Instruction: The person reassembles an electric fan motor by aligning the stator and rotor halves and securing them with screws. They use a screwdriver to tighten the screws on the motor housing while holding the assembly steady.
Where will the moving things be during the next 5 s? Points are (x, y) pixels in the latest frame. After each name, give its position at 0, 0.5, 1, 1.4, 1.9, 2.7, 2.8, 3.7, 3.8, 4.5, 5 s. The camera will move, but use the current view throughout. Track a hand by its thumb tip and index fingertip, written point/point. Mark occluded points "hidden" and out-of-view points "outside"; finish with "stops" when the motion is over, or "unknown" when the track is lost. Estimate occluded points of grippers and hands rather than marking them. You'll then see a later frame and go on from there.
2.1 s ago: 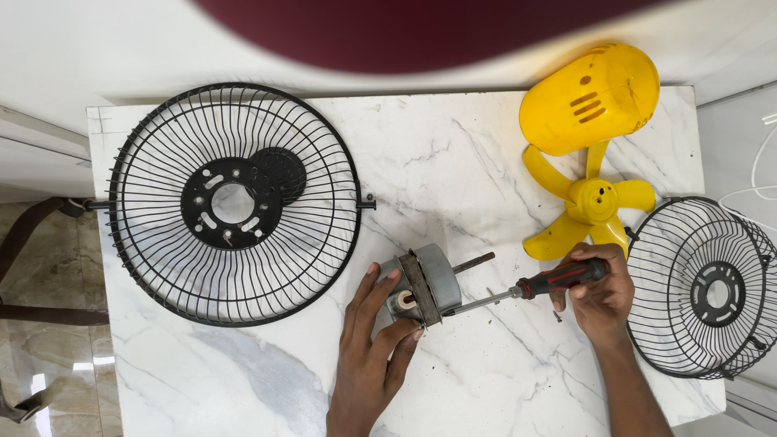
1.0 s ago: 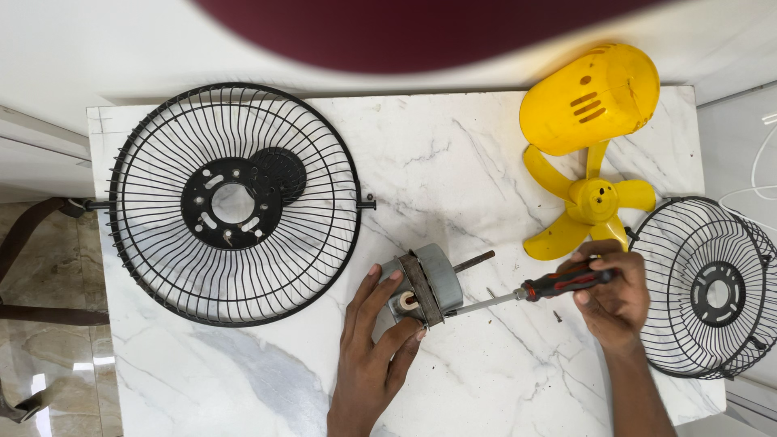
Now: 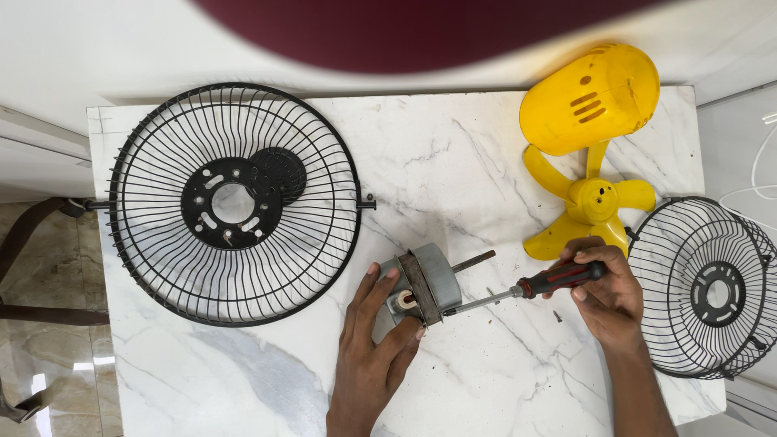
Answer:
right hand: (576, 290)/(580, 260) (580, 289)/(580, 256) (574, 284)/(582, 262) (586, 301)/(581, 269) (583, 300)/(576, 271) (571, 293)/(570, 268) (587, 298)/(584, 271) (573, 298)/(582, 273) (579, 296)/(584, 269) (593, 282)/(576, 268) (588, 275)/(569, 256)

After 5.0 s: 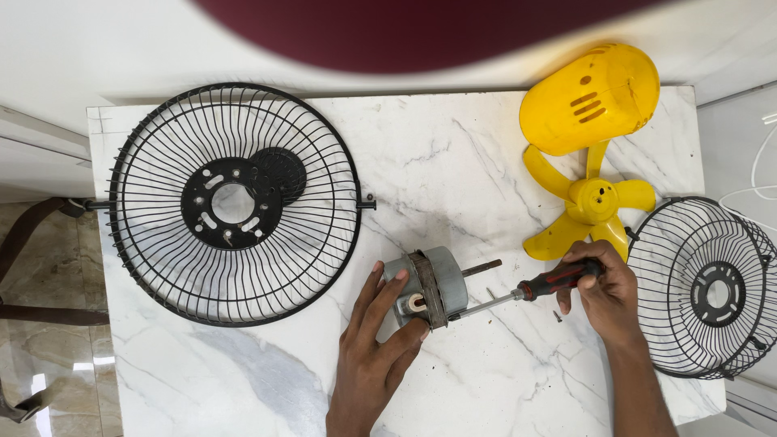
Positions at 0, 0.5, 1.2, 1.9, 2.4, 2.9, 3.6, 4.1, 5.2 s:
right hand: (589, 275)/(569, 256) (574, 273)/(564, 253) (576, 293)/(578, 265) (592, 295)/(591, 266) (580, 294)/(586, 265) (592, 299)/(596, 268) (592, 277)/(573, 259) (584, 273)/(567, 260) (578, 279)/(569, 258)

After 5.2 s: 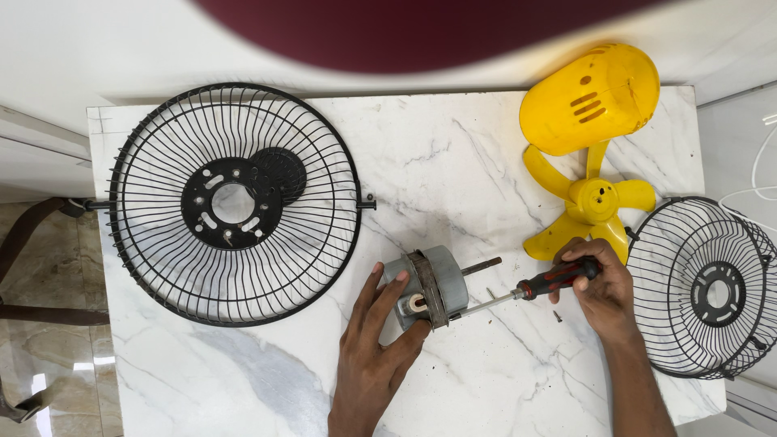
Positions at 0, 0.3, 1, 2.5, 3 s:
right hand: (578, 279)/(569, 258) (579, 293)/(577, 268) (572, 283)/(568, 263) (602, 285)/(602, 262) (592, 289)/(597, 264)

